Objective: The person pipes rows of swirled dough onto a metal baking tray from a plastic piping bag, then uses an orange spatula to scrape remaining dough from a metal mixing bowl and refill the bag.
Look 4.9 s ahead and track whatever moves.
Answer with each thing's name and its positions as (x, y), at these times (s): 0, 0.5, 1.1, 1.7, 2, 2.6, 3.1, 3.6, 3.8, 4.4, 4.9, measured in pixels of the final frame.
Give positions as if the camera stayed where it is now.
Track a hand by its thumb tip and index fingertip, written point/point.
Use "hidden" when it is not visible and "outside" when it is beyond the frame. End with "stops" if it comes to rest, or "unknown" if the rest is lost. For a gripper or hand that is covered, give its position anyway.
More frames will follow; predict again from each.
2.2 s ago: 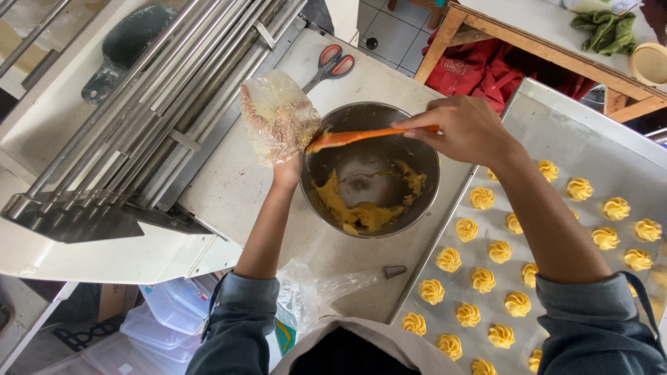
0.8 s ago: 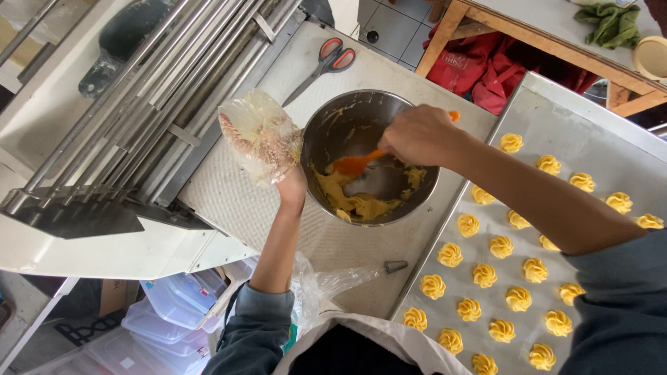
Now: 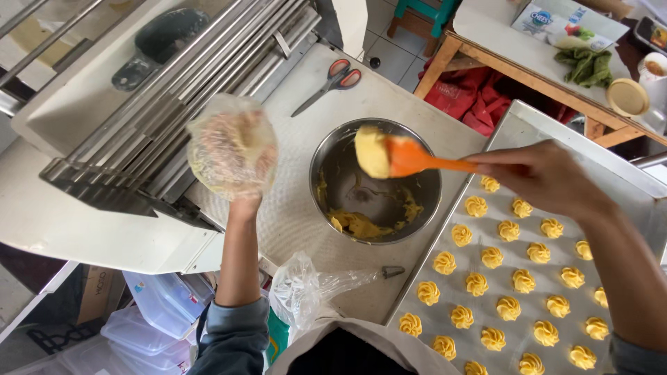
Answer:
orange spatula: (438, 164) (391, 173) (441, 158) (371, 161) (391, 162) (359, 181) (384, 153) (385, 133) (378, 138) (413, 128) (386, 122)
plastic piping bag with yellow dough: (232, 146) (302, 207) (261, 215) (269, 159) (234, 170) (251, 201) (255, 183) (261, 164) (268, 158) stops
metal mixing bowl: (375, 180) (375, 180) (375, 180) (366, 195) (367, 203) (370, 193) (375, 178) (382, 162) (384, 162) stops
left hand: (249, 146)/(246, 124) (289, 224)/(327, 150) (247, 234)/(271, 158) (261, 163)/(278, 108) (216, 179)/(232, 115) (199, 213)/(244, 150) (210, 199)/(256, 136) (225, 165)/(270, 121) (235, 151)/(273, 112) (239, 149)/(283, 113) (227, 156)/(274, 111)
right hand: (482, 173)/(469, 161) (437, 179)/(411, 173) (496, 166)/(460, 159) (397, 160)/(377, 156) (422, 167)/(399, 159) (384, 172)/(374, 168) (404, 163)/(401, 161) (409, 139)/(396, 132) (398, 142)/(385, 138) (442, 129)/(427, 120) (414, 121)/(396, 116)

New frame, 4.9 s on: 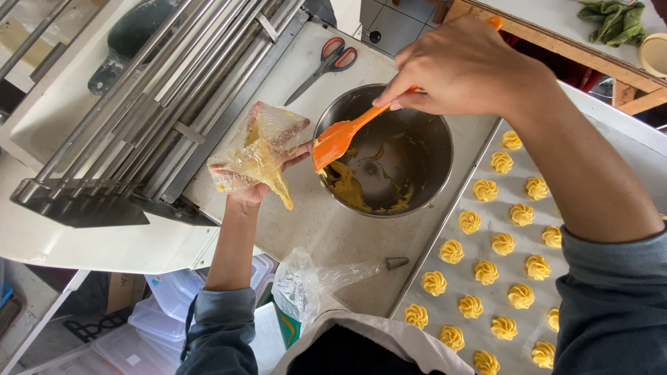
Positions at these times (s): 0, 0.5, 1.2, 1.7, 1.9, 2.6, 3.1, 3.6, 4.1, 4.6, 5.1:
orange spatula: (375, 110) (373, 121) (378, 144) (387, 154) (388, 172) (403, 173) (401, 149) (374, 183) (436, 165) (389, 198) (390, 203)
plastic piping bag with yellow dough: (258, 156) (262, 157) (264, 215) (269, 208) (274, 202) (253, 189) (271, 217) (289, 239) (255, 230) (265, 225) (282, 216)
metal mixing bowl: (382, 151) (383, 151) (384, 175) (379, 167) (379, 165) (376, 175) (376, 175) (376, 175) (376, 175) (377, 182) (387, 179)
left hand: (213, 157)/(262, 105) (228, 146)/(270, 107) (252, 210)/(267, 158) (248, 204)/(263, 154) (238, 222)/(261, 152) (241, 205)/(250, 141) (265, 208)/(287, 127) (276, 219)/(338, 180) (219, 241)/(266, 175) (232, 252)/(280, 185) (255, 225)/(299, 172)
right hand: (404, 108)/(386, 104) (401, 116)/(386, 112) (403, 153)/(405, 148) (409, 144)/(405, 150) (401, 166)/(394, 169) (431, 172)/(420, 169) (449, 155)/(430, 133) (431, 163)/(379, 179) (491, 175)/(456, 159) (411, 197)/(395, 197) (416, 208)/(405, 203)

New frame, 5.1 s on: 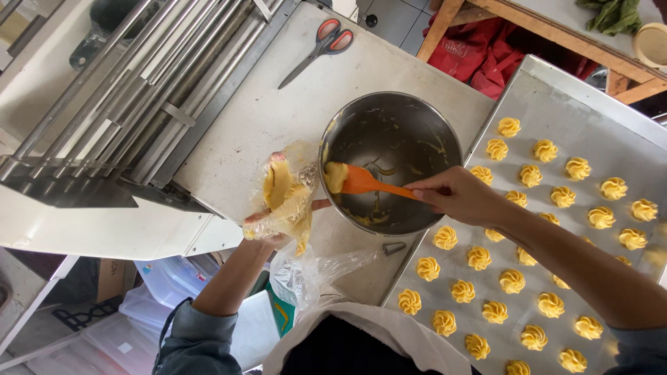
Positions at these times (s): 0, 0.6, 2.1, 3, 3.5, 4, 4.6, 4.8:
orange spatula: (391, 190) (413, 154) (414, 168) (422, 155) (406, 171) (410, 153) (406, 166) (419, 152)
plastic piping bag with yellow dough: (283, 200) (239, 194) (297, 195) (278, 173) (292, 166) (287, 148) (285, 166) (280, 159)
metal mixing bowl: (391, 164) (401, 155) (400, 154) (401, 160) (399, 155) (402, 143) (399, 149) (403, 144)
left hand: (257, 208)/(301, 157) (216, 203)/(228, 120) (274, 187)/(317, 154) (268, 146)/(308, 129) (272, 136)/(314, 123) (266, 136)/(311, 108) (278, 128)/(312, 125) (270, 130)/(309, 121)
right hand: (417, 195)/(405, 190) (453, 184)/(438, 157) (436, 167)/(424, 168) (442, 162)/(424, 155) (427, 174)/(410, 169) (433, 156)/(414, 151) (427, 174)/(413, 164) (438, 164)/(424, 155)

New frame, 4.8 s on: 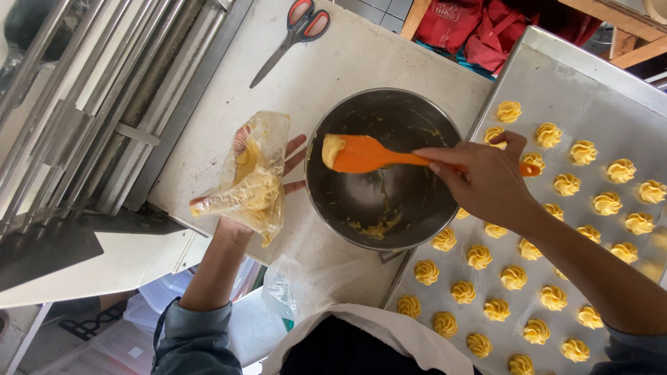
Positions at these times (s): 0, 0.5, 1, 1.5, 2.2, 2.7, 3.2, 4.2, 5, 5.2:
orange spatula: (409, 158) (403, 163) (383, 211) (445, 258) (430, 135) (424, 130) (428, 141) (420, 153) (422, 171) (437, 159)
plastic piping bag with yellow dough: (252, 182) (257, 209) (263, 244) (271, 255) hidden hidden hidden hidden hidden hidden
metal mixing bowl: (386, 170) (386, 170) (386, 170) (386, 170) (386, 170) (393, 133) (393, 143) (406, 149) hidden hidden
right hand: (431, 171)/(414, 161) (426, 178)/(411, 160) (419, 200)/(401, 201) (483, 249)/(463, 249) (465, 147)/(468, 127) (446, 126)/(448, 129) (448, 119)/(457, 132) (441, 145)/(427, 155) (439, 173)/(428, 170) (454, 159)/(439, 154)

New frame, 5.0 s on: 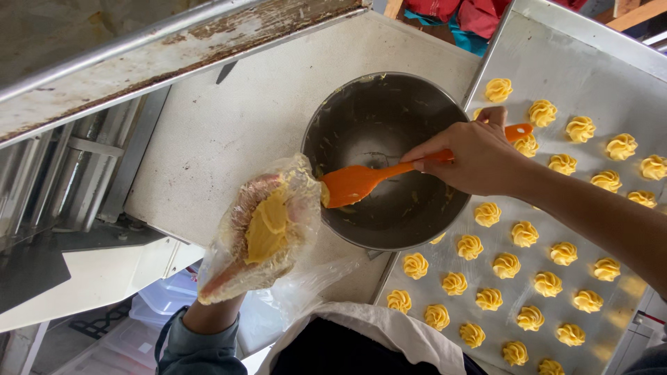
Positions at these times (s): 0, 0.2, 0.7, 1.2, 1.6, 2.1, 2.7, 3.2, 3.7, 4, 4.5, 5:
orange spatula: (401, 168) (415, 156) (396, 162) (395, 150) (401, 156) (376, 294) (491, 267) (466, 276) stops
plastic piping bag with yellow dough: hidden hidden hidden hidden hidden hidden hidden (347, 168) (392, 207) (356, 160) (358, 147) (366, 130)
right hand: (420, 169)/(409, 166) (433, 154)/(418, 150) (416, 163)/(403, 154) (409, 144)/(396, 148) (428, 147)/(412, 145) (446, 223)/(433, 227) (591, 200)/(588, 183) (398, 197)/(377, 168) (521, 342)/(540, 260) outside (427, 150)/(437, 130) (521, 83)/(527, 77)

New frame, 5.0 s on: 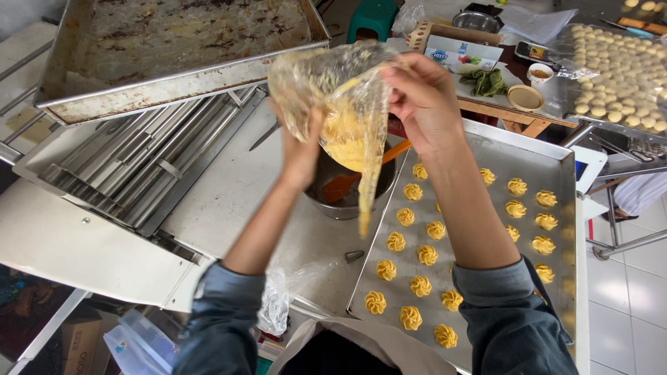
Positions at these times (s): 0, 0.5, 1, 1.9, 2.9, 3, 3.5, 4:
plastic piping bag with yellow dough: (342, 120) (343, 122) (361, 125) (346, 162) (377, 141) (406, 147) (403, 181) (379, 172)
empty clear piping bag with metal nozzle: (283, 292) (283, 292) (283, 292) (283, 292) (283, 292) (283, 292) (283, 292) (297, 213)
left hand: (319, 110)/(305, 85) (362, 97)/(368, 96) (385, 79)/(389, 92) (351, 117)/(336, 153) (351, 71)/(373, 84) (350, 152)/(357, 126) (284, 308)/(259, 290) (321, 250)/(299, 229)
right hand: (383, 75)/(385, 74) (375, 91)/(374, 77) (351, 166)/(338, 128) (344, 172)/(337, 164) (388, 112)/(381, 125) (424, 111)/(415, 122) (430, 156)/(409, 172) (397, 151)/(382, 164)

